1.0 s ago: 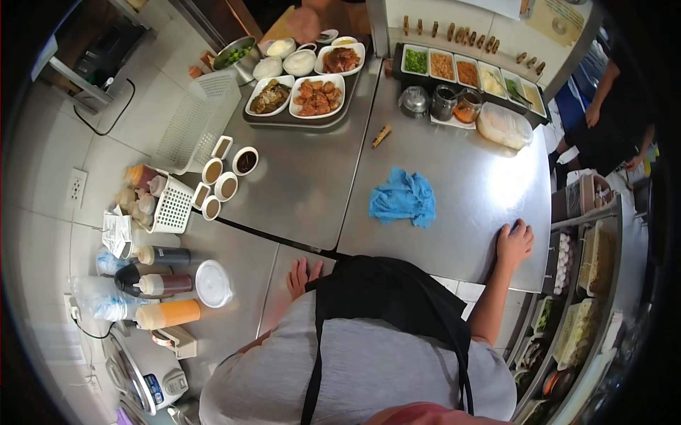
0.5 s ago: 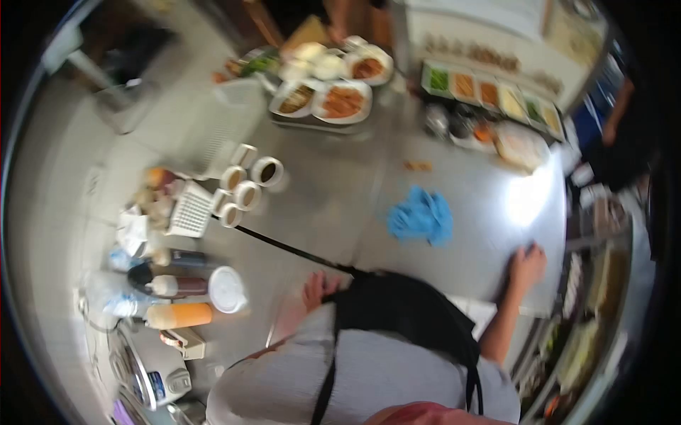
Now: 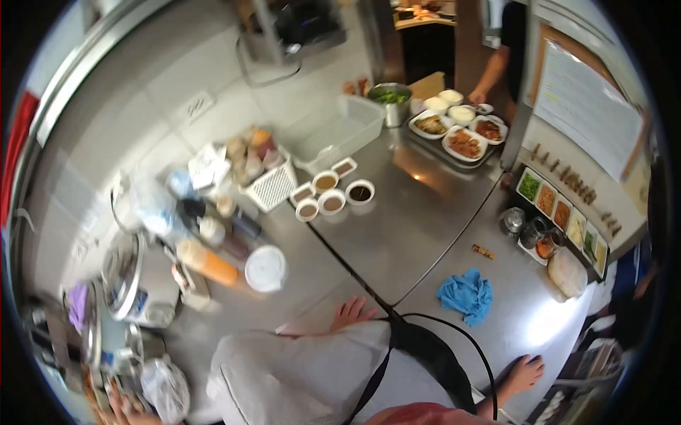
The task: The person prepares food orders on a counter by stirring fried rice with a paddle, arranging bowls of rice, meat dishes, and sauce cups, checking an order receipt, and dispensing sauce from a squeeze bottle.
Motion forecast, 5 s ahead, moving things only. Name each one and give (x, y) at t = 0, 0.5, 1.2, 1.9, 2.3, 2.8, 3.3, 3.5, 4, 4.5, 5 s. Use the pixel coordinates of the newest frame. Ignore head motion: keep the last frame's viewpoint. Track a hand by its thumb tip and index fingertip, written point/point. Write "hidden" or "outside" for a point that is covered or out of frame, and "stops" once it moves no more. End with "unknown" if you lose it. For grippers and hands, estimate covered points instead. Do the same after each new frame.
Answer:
wooden clothespin: (483, 252) (483, 252) (483, 252) (483, 250) (561, 228) (598, 205) stops
metal serving spoon: hidden hidden hidden hidden hidden hidden hidden (585, 221) (584, 223) (581, 235) (582, 224)
left hand: (369, 326)/(373, 308) (359, 319)/(373, 309) (371, 317)/(370, 305) (366, 317)/(367, 306) (367, 308)/(362, 305) (362, 310)/(362, 307) (365, 311)/(364, 307) (365, 310)/(365, 305) (365, 309)/(365, 304) stops
right hand: (530, 359)/(541, 359) (529, 356)/(539, 358) (539, 326)/(546, 324) (492, 257)/(496, 247) (565, 229)/(567, 226) (599, 207)/(600, 205) (584, 239)/(582, 241) (592, 233)/(591, 233) (585, 238)/(585, 238) (581, 250)/(582, 252) (584, 238)/(583, 240)

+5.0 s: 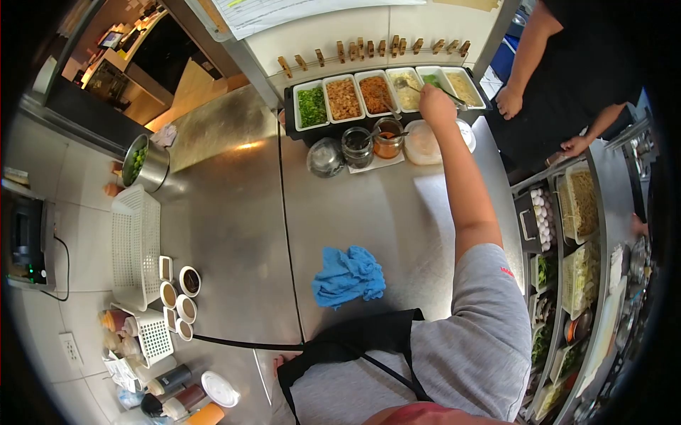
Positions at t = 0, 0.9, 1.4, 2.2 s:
blue cleaning cloth: (348, 276) (348, 276) (348, 276) (323, 197)
left hand: (291, 349)/(287, 347) (290, 352)/(286, 349) (291, 356)/(287, 353) (301, 367)/(292, 356)
right hand: (426, 94)/(427, 95) (424, 100)/(426, 97) (363, 253)/(357, 234) (329, 204)/(322, 198)

